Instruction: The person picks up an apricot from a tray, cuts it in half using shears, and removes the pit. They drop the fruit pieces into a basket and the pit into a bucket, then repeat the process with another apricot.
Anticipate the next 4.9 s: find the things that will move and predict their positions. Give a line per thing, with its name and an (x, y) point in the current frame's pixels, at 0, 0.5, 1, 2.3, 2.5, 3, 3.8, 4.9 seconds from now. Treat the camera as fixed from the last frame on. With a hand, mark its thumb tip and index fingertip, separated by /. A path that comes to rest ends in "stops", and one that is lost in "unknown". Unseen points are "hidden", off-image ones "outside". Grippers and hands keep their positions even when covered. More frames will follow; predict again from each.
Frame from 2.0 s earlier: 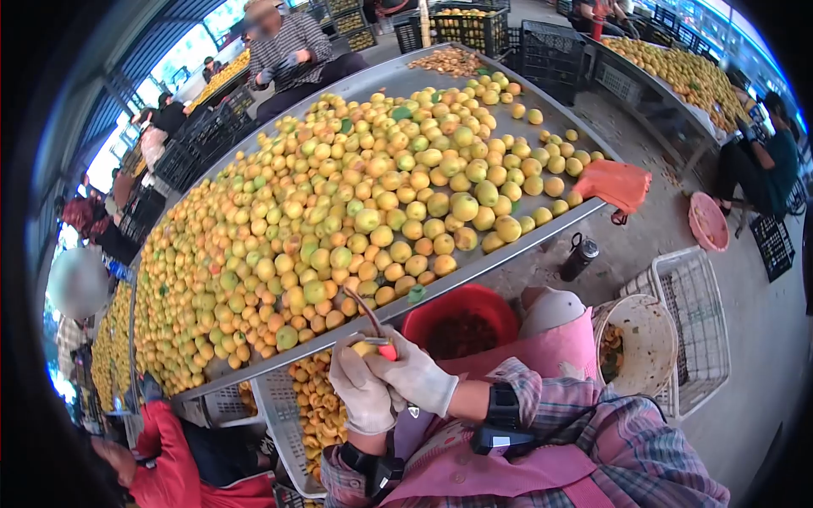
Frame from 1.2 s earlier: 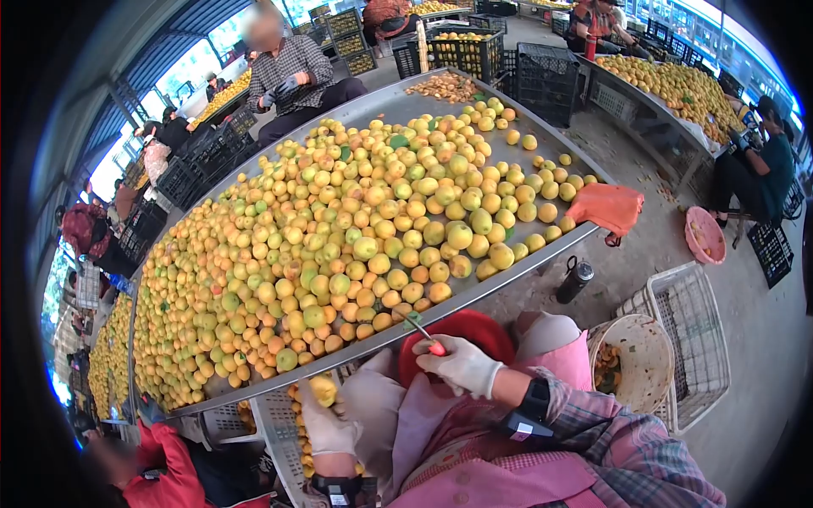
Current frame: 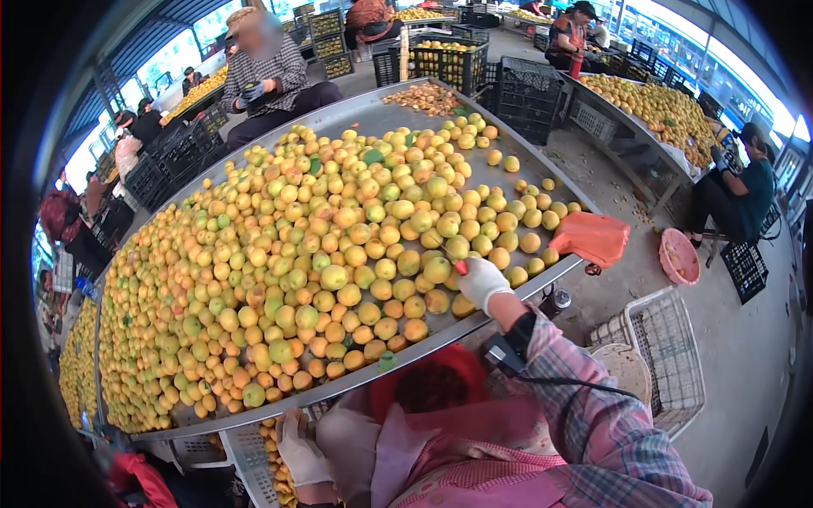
red-handled curved pitting knife: (460, 267) (447, 273) (441, 278) (402, 395) (393, 403) (396, 411) (403, 422) (410, 422)
large yellow apricot: (436, 269) (436, 269) (419, 267) (341, 405) (344, 405) (352, 410) (360, 425) (365, 425)
left hand: (289, 415)/(291, 411) (294, 405)/(296, 402) (318, 395)/(323, 390) (322, 411)/(348, 380) (327, 412)/(354, 380) (335, 418)/(366, 382) (359, 438)/(369, 396) (381, 430)/(364, 392)
right hand: (455, 274)/(462, 270) (439, 296)/(448, 279) (433, 297)/(440, 273) (402, 407)/(396, 407) (392, 419)/(387, 408) (395, 427)/(398, 414) (394, 436)/(395, 412) (396, 435)/(397, 411)

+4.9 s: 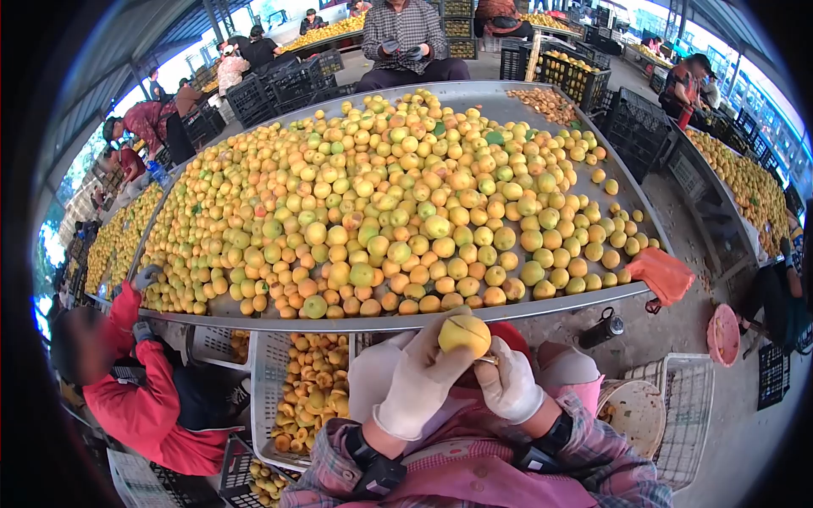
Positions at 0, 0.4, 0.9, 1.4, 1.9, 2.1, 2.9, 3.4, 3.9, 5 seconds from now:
red-handled curved pitting knife: (486, 358) (488, 361) (488, 367) (485, 373) (490, 386) (491, 386) (591, 338) (579, 350) (533, 346) (504, 371)
large yellow apricot: (464, 337) (463, 341) (458, 346) (453, 348) (455, 375) (456, 374) (473, 367) (477, 372) (482, 384) (471, 368)
left hand: (472, 348)/(462, 315) (475, 359)/(467, 324) (488, 376)/(458, 326) (480, 359)/(455, 336) (480, 391)/(470, 366) (482, 390)/(464, 358) (496, 389)/(481, 348) (501, 389)/(484, 354) (502, 401)/(493, 366) (466, 389)/(475, 355)
right hand: (472, 365)/(476, 347) (473, 373)/(471, 353) (471, 378)/(473, 360) (462, 373)/(472, 327) (471, 400)/(459, 350) (470, 400)/(459, 350) (557, 318)/(549, 312) (538, 336)/(531, 327) (494, 363)/(491, 358) (479, 386)/(476, 341)

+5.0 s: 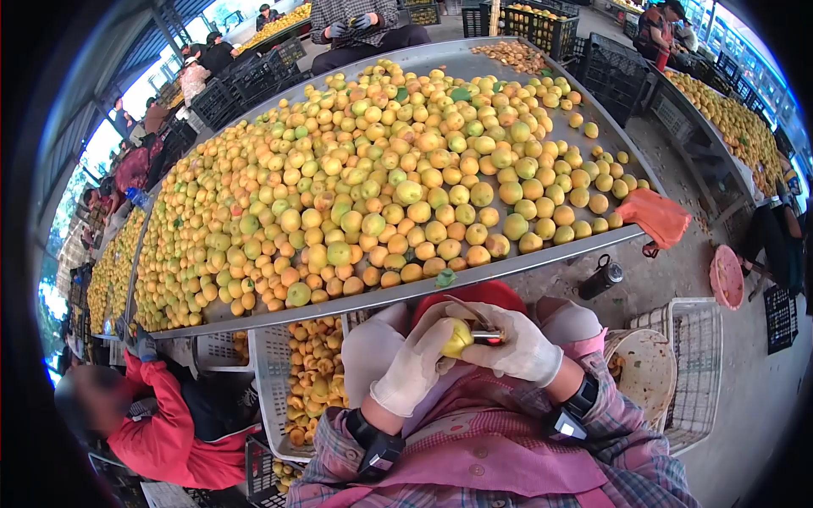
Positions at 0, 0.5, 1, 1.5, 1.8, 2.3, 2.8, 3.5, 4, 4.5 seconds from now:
red-handled curved pitting knife: (489, 337) (494, 343) (513, 312) (505, 337) (505, 345) (498, 340) (531, 291) (540, 292) (497, 319) (497, 328)
large yellow apricot: (455, 337) (457, 345) (455, 335) (433, 329) (427, 327) (431, 318) (441, 290) (452, 306) (458, 318) (462, 326)
left hand: (453, 359)/(457, 321) (459, 339)/(466, 305) (467, 359)/(461, 316) (448, 350)/(440, 306) (445, 352)/(432, 301) (450, 340)/(431, 294) (459, 304)/(438, 270) (453, 319)/(453, 278) (448, 313)/(454, 296) (471, 328)/(467, 312)
right hand: (463, 355)/(455, 306) (470, 368)/(447, 320) (487, 318)/(476, 295) (490, 349)/(478, 312) (485, 362)/(475, 319) (481, 353)/(482, 320) (514, 303)/(517, 278) (526, 286)/(517, 279) (465, 345)/(464, 290) (460, 349)/(463, 302)

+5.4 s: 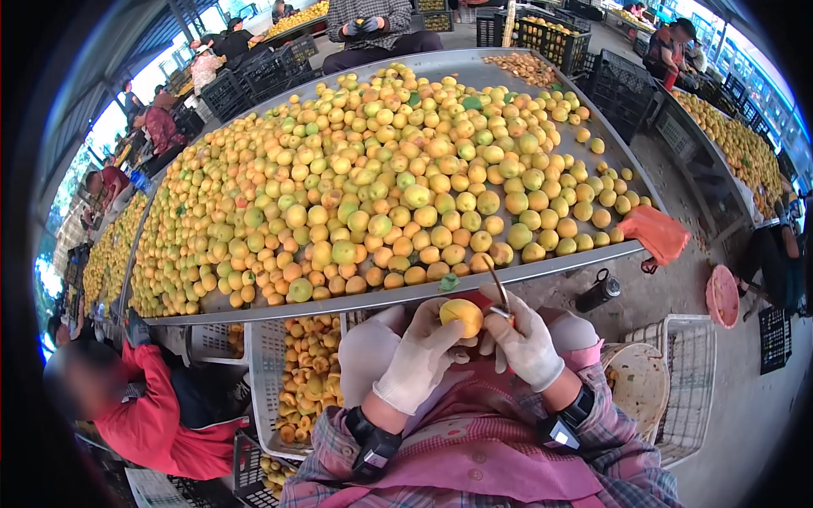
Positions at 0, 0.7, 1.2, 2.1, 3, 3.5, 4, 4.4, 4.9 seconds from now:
red-handled curved pitting knife: (504, 311) (487, 329) (484, 329) (485, 330) (484, 327) (483, 330) (477, 334) (487, 347) (491, 347)
left hand: (454, 320)/(457, 306) (435, 313)/(453, 296) (436, 309)/(457, 301) (437, 311)/(457, 305) (474, 322)/(458, 293) (471, 321)/(457, 297) (471, 320)/(456, 300) (476, 336)/(462, 320) (478, 345)/(474, 326)
right hand: (487, 324)/(485, 290) (477, 344)/(481, 295) (476, 341)/(480, 294) (474, 343)/(477, 297) (468, 333)/(482, 283) (466, 331)/(478, 286) (455, 339)/(463, 288) (458, 366)/(449, 315) (469, 361)/(458, 305)

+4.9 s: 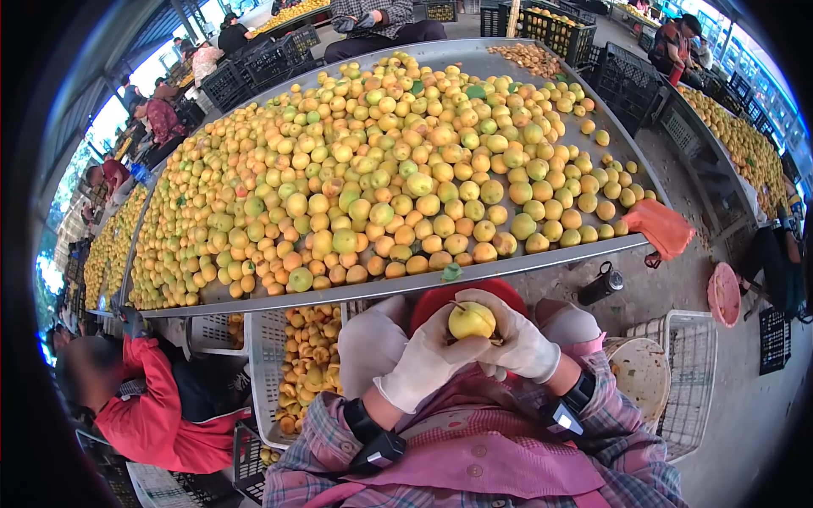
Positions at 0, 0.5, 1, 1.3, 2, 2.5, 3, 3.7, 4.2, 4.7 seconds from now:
red-handled curved pitting knife: (494, 339) (481, 333) (467, 327) (471, 322) (593, 270) (589, 306) (571, 315) (488, 306) (469, 361) (562, 279)
large yellow apricot: (471, 323) (454, 322) (444, 323) (451, 313) (442, 326) (455, 339) (460, 347) (459, 353) (463, 351) (467, 348)
left hand: (482, 337)/(477, 317) (469, 336)/(464, 304) (451, 320)/(456, 300) (455, 313)/(456, 296) (415, 308)/(461, 303) (467, 343)/(469, 316) (448, 322)/(484, 323) (466, 353)/(471, 337) (478, 362)/(482, 339) (477, 345)/(482, 330)
right hand: (471, 354)/(461, 296) (471, 344)/(467, 297) (460, 338)/(456, 292) (460, 331)/(463, 288) (564, 249)/(560, 275) (545, 284)/(558, 299) (497, 318)/(525, 327) (434, 317)/(442, 319) (435, 378)/(449, 369) (541, 258)/(532, 301)

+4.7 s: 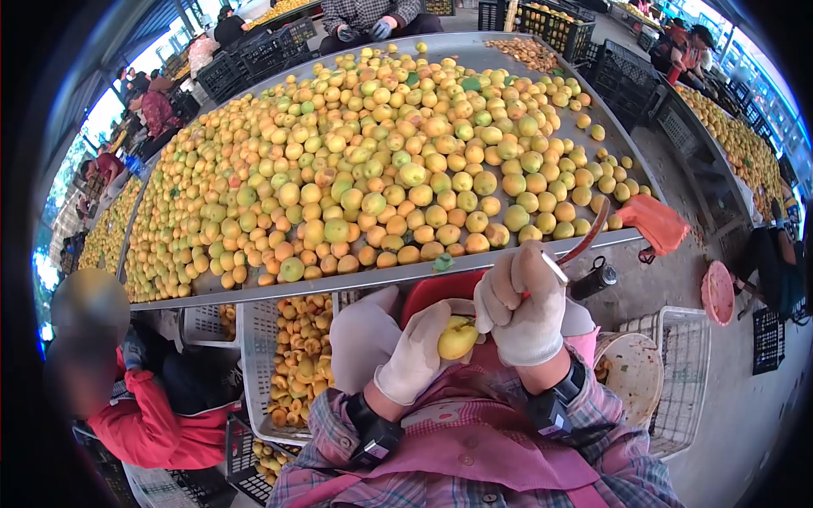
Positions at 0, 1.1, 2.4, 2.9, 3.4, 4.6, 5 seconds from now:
red-handled curved pitting knife: (554, 267) (484, 323) (455, 309) (483, 298) (388, 308) (547, 312) (513, 332)
large yellow apricot: (457, 338) hidden (441, 338) (392, 298) (363, 323) (441, 338) (444, 355)
apricot half: hidden hidden hidden (456, 294) (276, 383) hidden hidden
left hand: (468, 335)/(473, 320) (470, 339)/(473, 311) (463, 356)/(449, 311) (345, 279)/(395, 270) (340, 320)/(358, 308) (469, 355)/(470, 340) (474, 375)/(471, 360)
right hand: (533, 245)/(524, 289) (446, 324)/(462, 326) (434, 344)/(421, 335) (469, 302)/(458, 276) (360, 300)/(349, 284) (494, 313)/(493, 337) (459, 362)/(456, 356)

